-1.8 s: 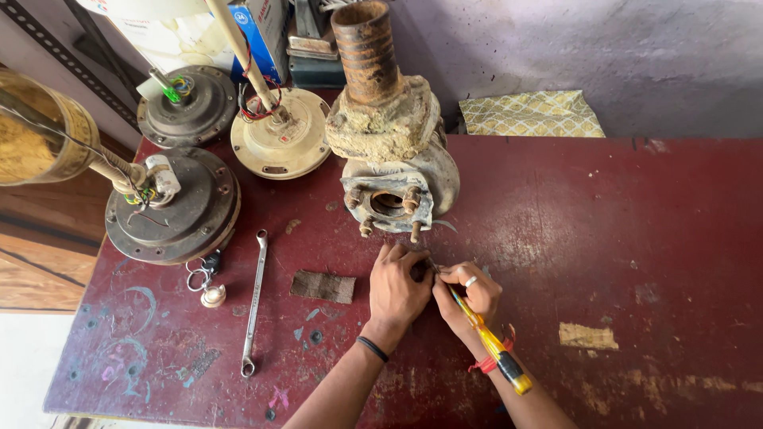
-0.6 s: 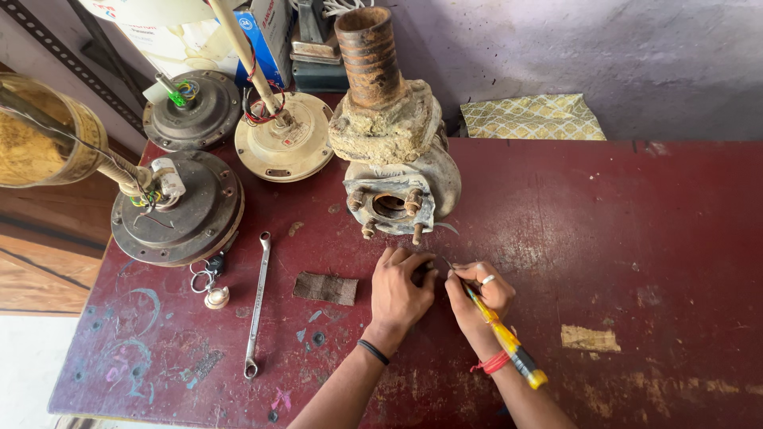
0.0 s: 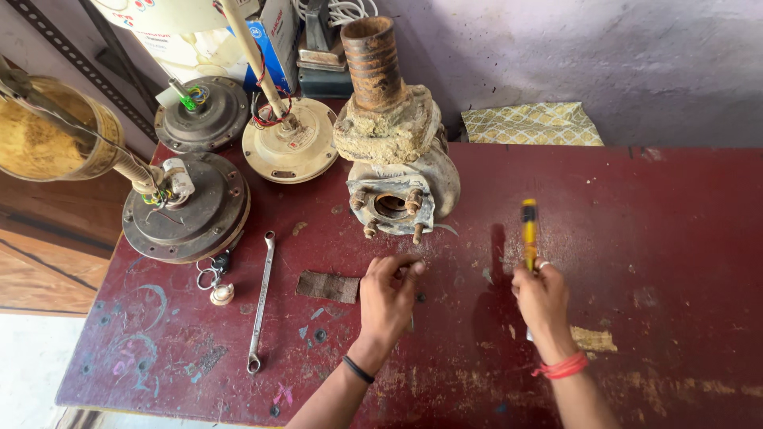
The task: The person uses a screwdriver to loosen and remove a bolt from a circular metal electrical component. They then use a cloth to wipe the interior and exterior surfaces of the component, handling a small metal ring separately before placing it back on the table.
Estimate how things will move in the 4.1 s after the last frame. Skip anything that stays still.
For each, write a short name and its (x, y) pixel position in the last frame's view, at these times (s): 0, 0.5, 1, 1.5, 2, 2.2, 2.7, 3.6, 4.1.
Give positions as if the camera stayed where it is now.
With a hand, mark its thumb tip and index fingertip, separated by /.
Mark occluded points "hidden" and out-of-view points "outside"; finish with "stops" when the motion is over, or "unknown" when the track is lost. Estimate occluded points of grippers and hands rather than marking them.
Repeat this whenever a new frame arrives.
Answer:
yellow screwdriver: (529, 248) (504, 276) (497, 283) stops
rusty hex nut: (419, 259) (416, 248) (418, 249) (417, 251) (417, 246) (418, 248) (419, 246) (418, 239) (419, 238)
left hand: (420, 266)/(414, 262) (412, 237)/(413, 243) (405, 239)/(412, 243) (397, 238)/(406, 233) (378, 227)/(399, 228) (372, 229)/(398, 224) (374, 234)/(399, 226) (379, 236)/(403, 229) (374, 238)/(397, 231)
right hand: (516, 273)/(513, 271) (505, 300)/(514, 294) (434, 264)/(442, 251) (430, 241)/(423, 247) (431, 237)/(430, 255) (429, 246)/(426, 261) (429, 245)/(429, 264) (432, 239)/(439, 259) (431, 244)/(427, 251)

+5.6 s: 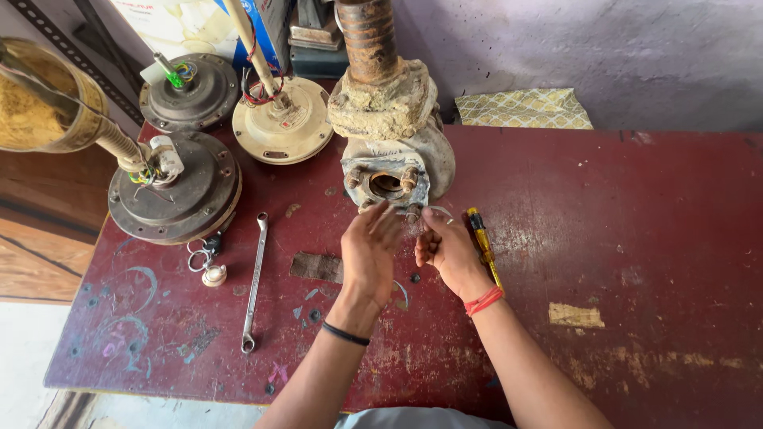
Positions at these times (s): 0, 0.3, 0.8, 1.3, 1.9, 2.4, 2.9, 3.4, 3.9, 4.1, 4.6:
left hand: (368, 213)/(390, 204) (377, 220)/(396, 204) (380, 217)/(358, 214) (371, 214)/(363, 219) (369, 208)/(371, 235) (356, 204)/(369, 224) (356, 209)/(379, 239) (378, 244)/(379, 239) (374, 242)/(365, 231) (376, 241)/(361, 229) (383, 233)/(364, 225)
right hand: (428, 215)/(430, 235) (424, 222)/(428, 237) (407, 250)/(418, 255) (406, 252)/(417, 257) stops

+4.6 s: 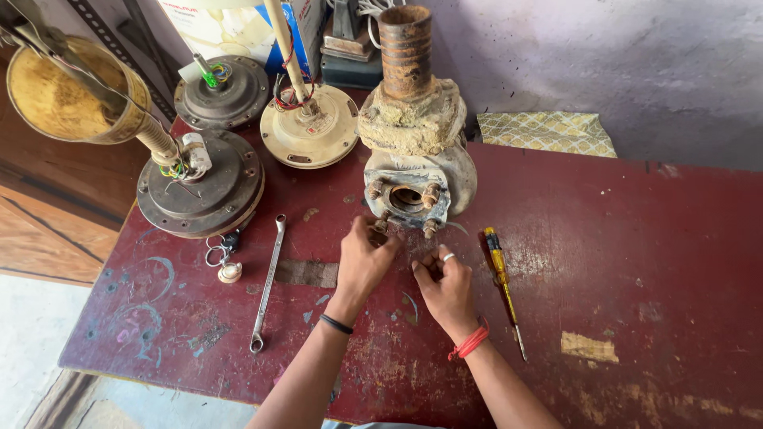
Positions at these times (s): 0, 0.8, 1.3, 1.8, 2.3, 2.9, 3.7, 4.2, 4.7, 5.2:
yellow screwdriver: (502, 279) (502, 279) (502, 279) (502, 279) (502, 279) (502, 279) (502, 279) (502, 279) (502, 279) (498, 256)
rusty hex nut: (380, 226) (381, 227) (379, 228) (379, 228) (378, 230) (380, 230) hidden hidden (405, 267) (404, 271)
left hand: (397, 239)/(378, 230) (379, 221)/(389, 240) (379, 218)/(389, 245) (385, 217)/(387, 239) (371, 223)/(384, 241) (369, 226)/(384, 243) (417, 262)/(402, 273) (416, 261)/(397, 274) (413, 260)/(391, 279) (387, 237)/(376, 241)
right hand: (417, 264)/(425, 270) (417, 264)/(423, 269) (416, 264)/(422, 269) (417, 263)/(426, 268) (420, 265)/(425, 270) (419, 264)/(425, 270) (424, 266)/(423, 265) (424, 265)/(423, 266) (423, 267)/(424, 267) (487, 293)/(493, 286)

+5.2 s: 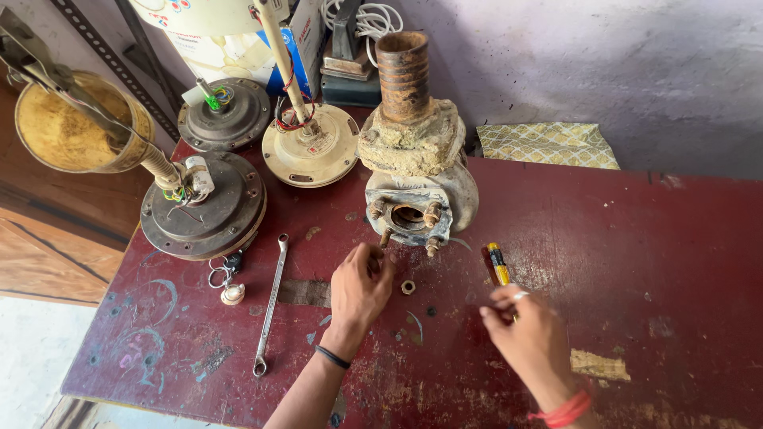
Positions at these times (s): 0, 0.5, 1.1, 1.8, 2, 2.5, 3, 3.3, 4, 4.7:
yellow screwdriver: (502, 274) (510, 298) stops
dark brown sandpaper strip: (305, 293) (305, 293) (309, 293) (341, 249) (345, 245) (375, 250) (375, 246) (361, 245) (378, 250) (383, 257)
left hand: (389, 257)/(378, 261) (356, 287)/(353, 270) (308, 303)/(319, 268) (351, 257)/(358, 248) (364, 252)/(371, 238) (382, 239)/(397, 254) (384, 237)/(396, 254) (375, 235)/(389, 244) (378, 234)/(385, 256) (388, 241)/(391, 257)
right hand: (491, 312)/(497, 305) (504, 330)/(516, 317) (397, 326)/(403, 316) (395, 265)/(395, 259) (399, 271)/(402, 268) (394, 299)/(397, 293) (403, 309)/(404, 305) (400, 308)/(402, 303) (399, 311)/(402, 306) (396, 317)/(400, 313)

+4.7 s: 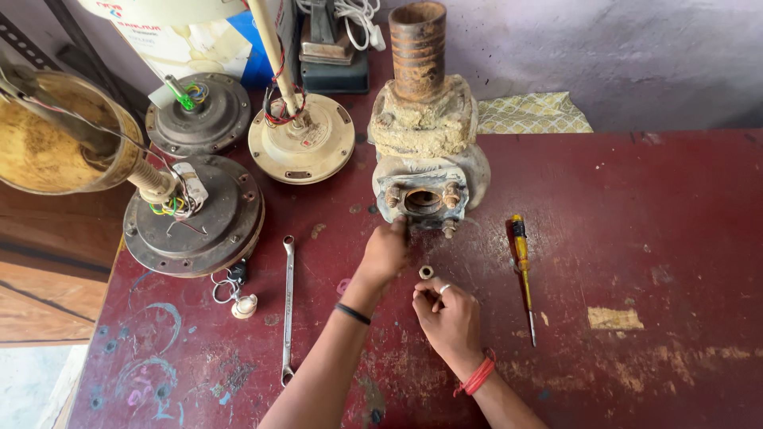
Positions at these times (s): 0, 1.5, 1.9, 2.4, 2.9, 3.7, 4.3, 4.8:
dark brown sandpaper strip: (408, 231) (395, 230) (404, 234) (396, 232) (390, 226) (384, 233) (389, 224) (393, 231)
left hand: (397, 218)/(403, 233) (394, 214)/(405, 233) (395, 217)/(407, 242) (387, 217)/(407, 228) (382, 226)/(374, 227) (365, 219)/(371, 226) (362, 224)/(362, 229) (355, 213)/(353, 218)
right hand: (417, 291)/(419, 287) (461, 229)/(466, 231) (462, 230)/(466, 234) (452, 229)/(452, 238) (399, 223)/(404, 227) (396, 215)/(389, 219) (398, 211)/(392, 217) (394, 217)/(392, 227)

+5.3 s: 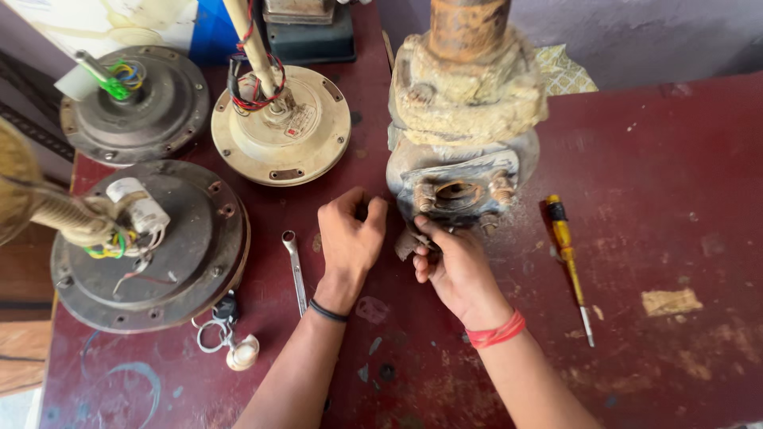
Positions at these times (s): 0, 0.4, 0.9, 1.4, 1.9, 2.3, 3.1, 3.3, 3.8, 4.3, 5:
dark brown sandpaper strip: (410, 243) (423, 242) (417, 235) (409, 229) (422, 244) (424, 243) (423, 238) (413, 241) (420, 234) stops
left hand: (379, 197)/(374, 212) (411, 220)/(407, 227) (405, 214)/(403, 230) (413, 227)/(410, 223) (399, 235)/(392, 236) (403, 222)/(406, 226) (406, 223)/(403, 230) (400, 213)/(402, 220) (408, 220)/(412, 233) (412, 220)/(408, 227) (413, 224)/(409, 229)
right hand: (425, 221)/(421, 230) (427, 224)/(420, 244) (424, 221)/(415, 238) (429, 225)/(418, 246) (427, 224)/(422, 240) (433, 218)/(424, 243) (433, 210)/(418, 221) (420, 223)/(415, 237) (427, 219)/(419, 232) (433, 218)/(423, 224) (428, 213)/(420, 225)

